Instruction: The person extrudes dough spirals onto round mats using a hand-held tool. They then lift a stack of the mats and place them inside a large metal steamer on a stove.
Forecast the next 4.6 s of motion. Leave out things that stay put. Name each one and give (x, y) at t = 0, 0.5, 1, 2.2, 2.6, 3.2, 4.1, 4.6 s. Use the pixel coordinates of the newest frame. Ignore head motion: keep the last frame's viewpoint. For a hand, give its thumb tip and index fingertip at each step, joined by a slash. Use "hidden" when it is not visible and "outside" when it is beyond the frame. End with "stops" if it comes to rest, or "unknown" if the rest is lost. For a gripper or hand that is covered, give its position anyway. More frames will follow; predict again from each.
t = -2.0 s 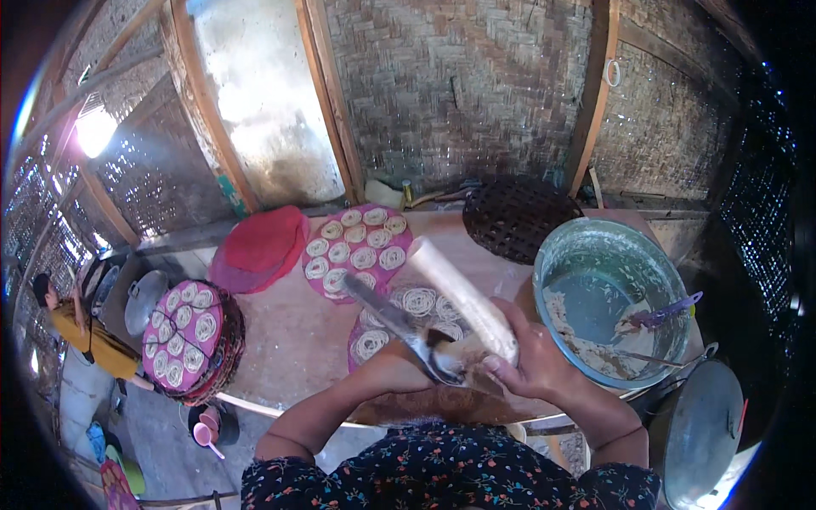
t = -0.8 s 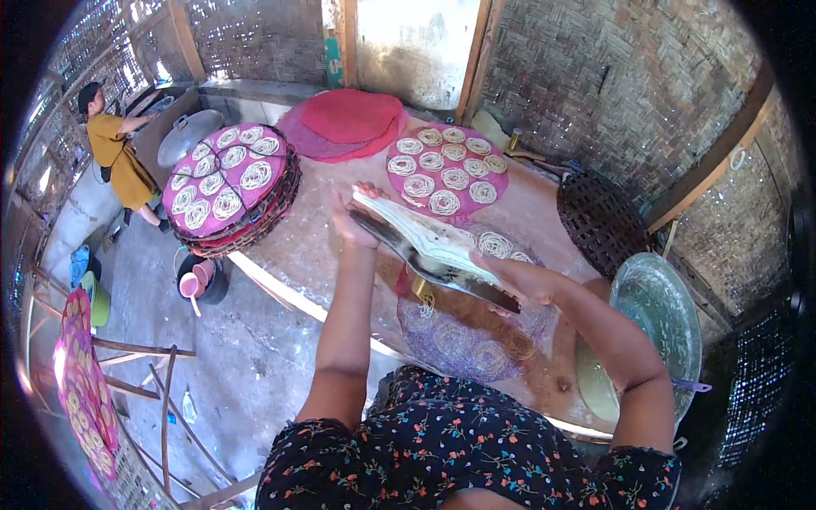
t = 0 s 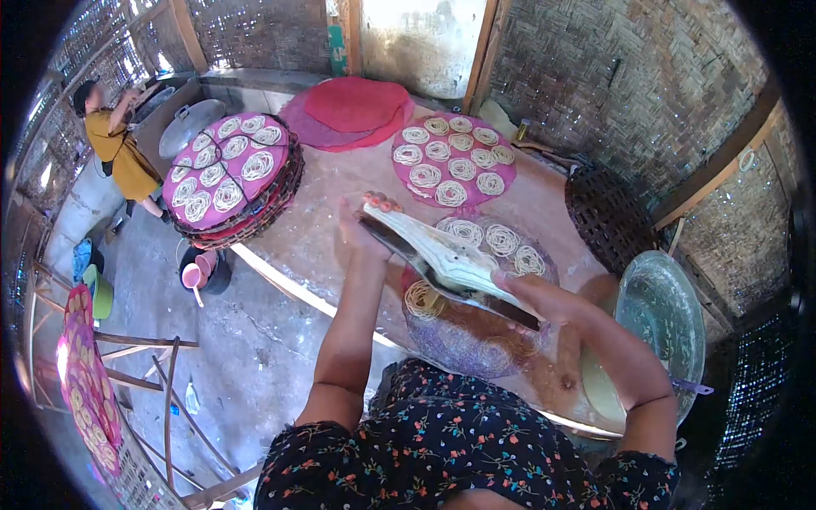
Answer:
dark-handled dough press with brass cylinder: (445, 286) (475, 275) (489, 287) (468, 320) (460, 332) (459, 337) (516, 313) (516, 316)
pale wooden plunger: (453, 259) (485, 249) (498, 263) (480, 297) (471, 308) (470, 311) (531, 291) (531, 296)
left hand: (345, 195)/(367, 200) (381, 184)/(409, 191) (393, 192)/(416, 200) (382, 209)/(403, 225) (364, 214)/(384, 234) (370, 225)/(387, 246) (446, 200)/(463, 222) (445, 200)/(459, 224)
right hand: (497, 275)/(501, 317) (530, 266)/(525, 306) (542, 281)/(541, 317) (525, 314)/(519, 350) (520, 328)/(521, 363) (516, 335)/(515, 358) (575, 312)/(573, 348) (573, 316)/(571, 351)

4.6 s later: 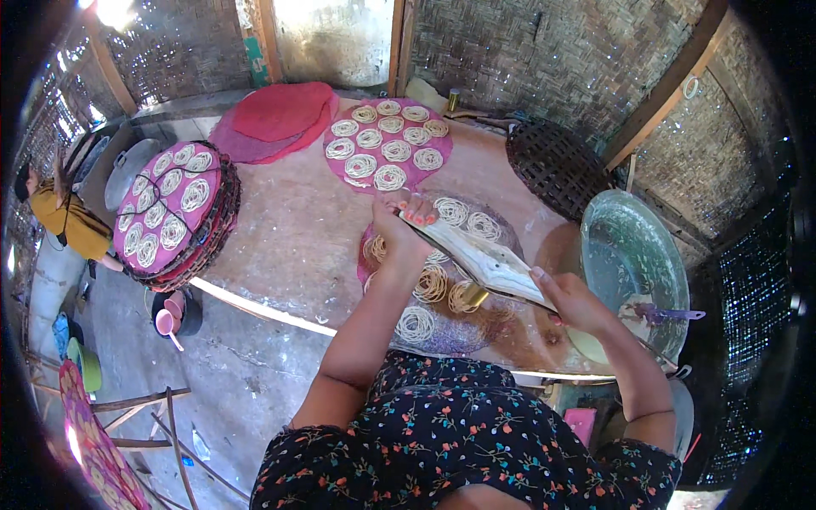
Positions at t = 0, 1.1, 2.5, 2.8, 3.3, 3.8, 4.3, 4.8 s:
dark-handled dough press with brass cylinder: (478, 284) (477, 266) (634, 290) (640, 270) (624, 272) (371, 365) (379, 391) (389, 325)
pale wooden plunger: (488, 261) (506, 250) (665, 288) (663, 268) (645, 268) (385, 350) (344, 409) (637, 362)
left hand: (379, 186)/(398, 206) (472, 259)/(474, 259) (345, 277)/(341, 268) (353, 276)/(348, 271) (350, 255)/(340, 244) (390, 372)/(396, 348) (382, 401)/(399, 379) (406, 355)/(414, 331)
right hand: (537, 271)/(545, 307) (547, 283)/(547, 290) (643, 320)/(609, 321) (649, 313)/(610, 318) (644, 311)/(601, 320) (446, 375)/(447, 370) (351, 427)/(335, 388) (659, 291)/(676, 259)

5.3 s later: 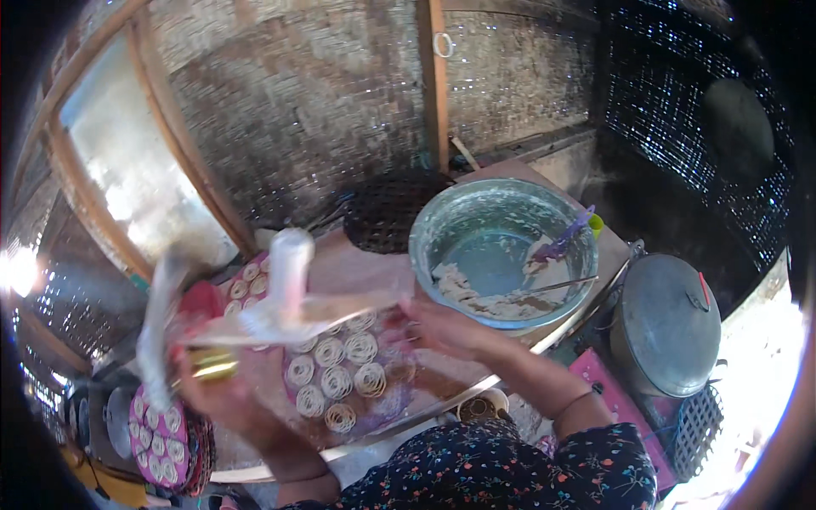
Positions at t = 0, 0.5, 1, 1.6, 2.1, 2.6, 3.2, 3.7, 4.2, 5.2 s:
dark-handled dough press with brass cylinder: (163, 344) (178, 386) (156, 389) (171, 388) (274, 339) (234, 337) (238, 339) (228, 340) (198, 345) (225, 343)
pale wooden plunger: (291, 312) (237, 399) (233, 410) (238, 399) (215, 397) (186, 393) (203, 400) (187, 401) hidden hidden
dough-covered flat spatula: (548, 288) (538, 275) (556, 288) (532, 278) (291, 280) (210, 308) (214, 324) (219, 310) (241, 291) (234, 329)
left hand: (187, 352)/(186, 330) (192, 382)/(186, 377) (203, 389)/(188, 389) (252, 367)/(230, 357) (305, 352)/(283, 313) (253, 329)/(229, 305) (245, 328)/(235, 315) (231, 332)/(210, 325) (217, 331)/(206, 323) (246, 330)/(237, 319)
right hand: (427, 295)/(412, 301) (572, 265)/(567, 265) (577, 279)/(576, 282) (564, 270)/(559, 268) (389, 251)/(361, 243) (279, 273)/(242, 280) (288, 303)/(253, 301) (290, 289)/(252, 286) (302, 293)/(274, 282) (313, 360)/(270, 336)

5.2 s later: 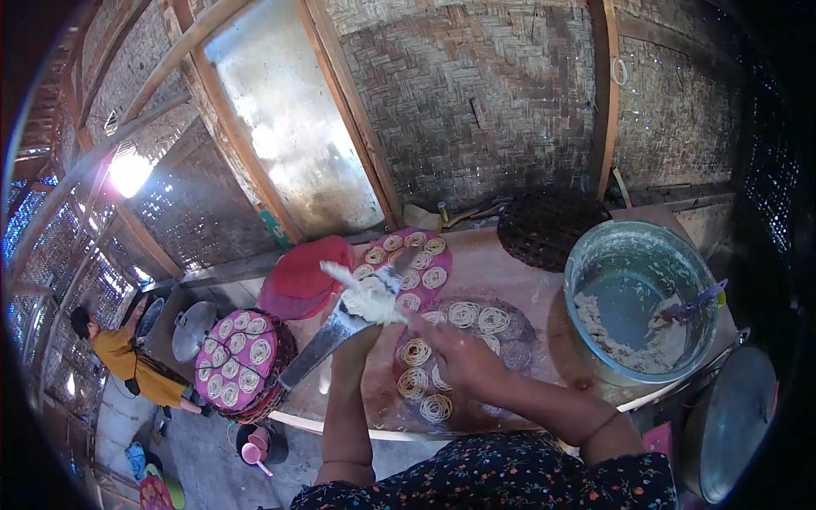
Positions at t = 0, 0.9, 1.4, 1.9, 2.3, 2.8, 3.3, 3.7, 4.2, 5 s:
dark-handled dough press with brass cylinder: (360, 309) (328, 316) (386, 313) (448, 396) (453, 418) (498, 308) (502, 324) (523, 310) (527, 296) (525, 313)
pale wooden plunger: hidden (361, 326) (495, 379) (494, 336) (466, 384) (527, 308) (529, 333) (546, 320) (547, 274) (537, 288)
dough-covered flat spatula: (383, 301) (656, 353) (672, 343) stops
left hand: (388, 303)/(380, 290) (330, 330)/(326, 319) (401, 323)/(398, 309) (458, 410)/(456, 380) (481, 440)/(482, 396) (450, 260)/(441, 235) (501, 283)/(467, 256) (522, 272)/(493, 245) (510, 214)/(510, 224) (498, 239)/(496, 247)
right hand: (449, 352)/(417, 317) (674, 340)/(669, 335) (540, 348)/(486, 372) (496, 392)/(508, 323) (481, 431)/(488, 365) (535, 391)/(543, 352) (543, 396)/(538, 344) (557, 376)/(555, 347) (562, 315)/(554, 330) (553, 320)/(558, 338)

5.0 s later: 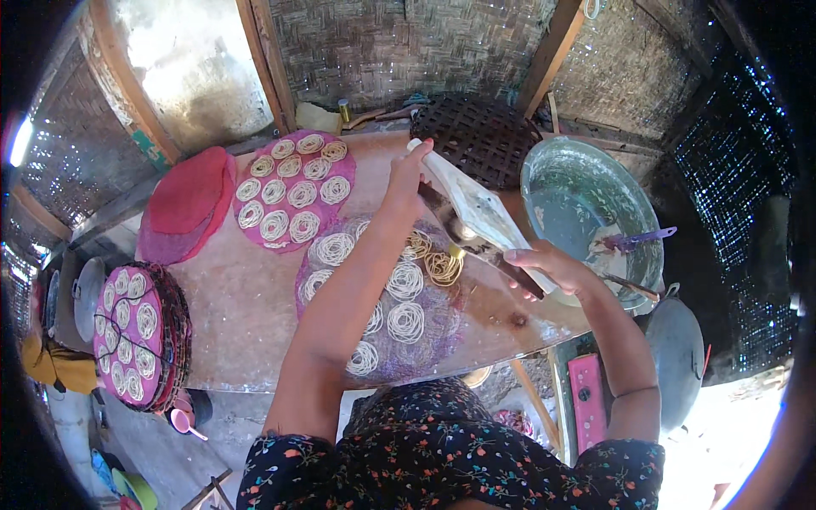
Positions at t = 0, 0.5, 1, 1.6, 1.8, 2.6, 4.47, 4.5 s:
dark-handled dough press with brass cylinder: (465, 240) (460, 253) (461, 288) (460, 290) (443, 296) (410, 346) (512, 294) (510, 294)
pale wooden plunger: (481, 210) (472, 229) (479, 258) (479, 265) (464, 270) (436, 318) (492, 297) (491, 299)
left hand: (428, 144)/(423, 154) (429, 165)/(418, 174) (433, 182)/(426, 193) (424, 191)/(418, 200) (414, 190)/(406, 198) (372, 238)/(350, 252) (295, 318)/(288, 311) (296, 317)/(289, 311)
right hand: (509, 254)/(508, 273) (500, 276)/(498, 284) (512, 297)/(504, 319) (507, 314)/(508, 325) (495, 318)/(498, 331) (480, 354)/(476, 376) (511, 341)/(539, 314) (510, 342)/(538, 314)

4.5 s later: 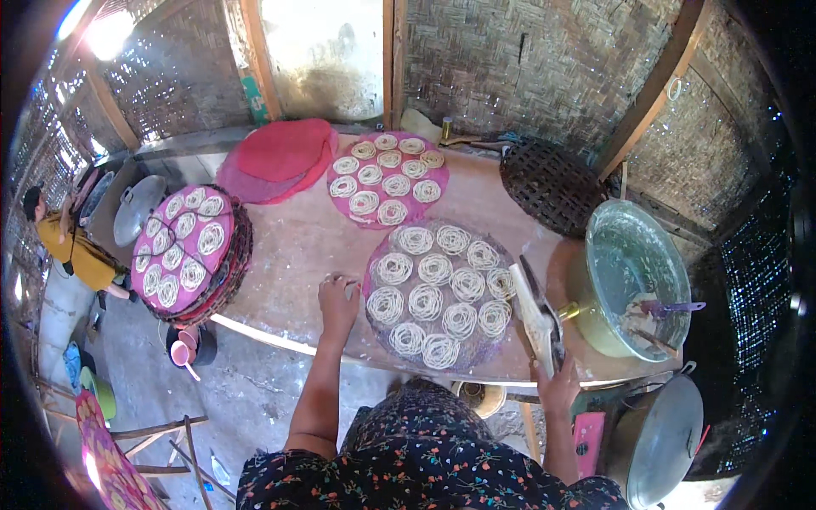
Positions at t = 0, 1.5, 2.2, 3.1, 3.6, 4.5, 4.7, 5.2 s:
dark-handled dough press with brass cylinder: (553, 321) (564, 210) (564, 210) (564, 210) (564, 210) hidden hidden hidden
pale wooden plunger: (534, 324) (552, 202) stops
round purple mesh mat with dough spirals: (439, 295) (441, 294) (442, 295) (335, 268) (492, 248) stops
round metal steamer lid: (666, 440) (666, 440) (666, 440) (666, 440) (666, 440) (669, 438) (684, 445) hidden
left hand: (357, 289)/(351, 281) (356, 288)/(353, 281) (362, 285)/(355, 274) (274, 285)/(265, 272) (450, 395)/(446, 390) (506, 472)/(506, 467) (491, 458)/(483, 454) (384, 464)/(377, 462)
right hand: (539, 367)/(571, 348) (516, 265)/(517, 261) (513, 254)/(517, 252) (431, 251)/(432, 242) (463, 448)/(465, 440) (699, 415)/(702, 411) (719, 421)/(720, 420) unknown

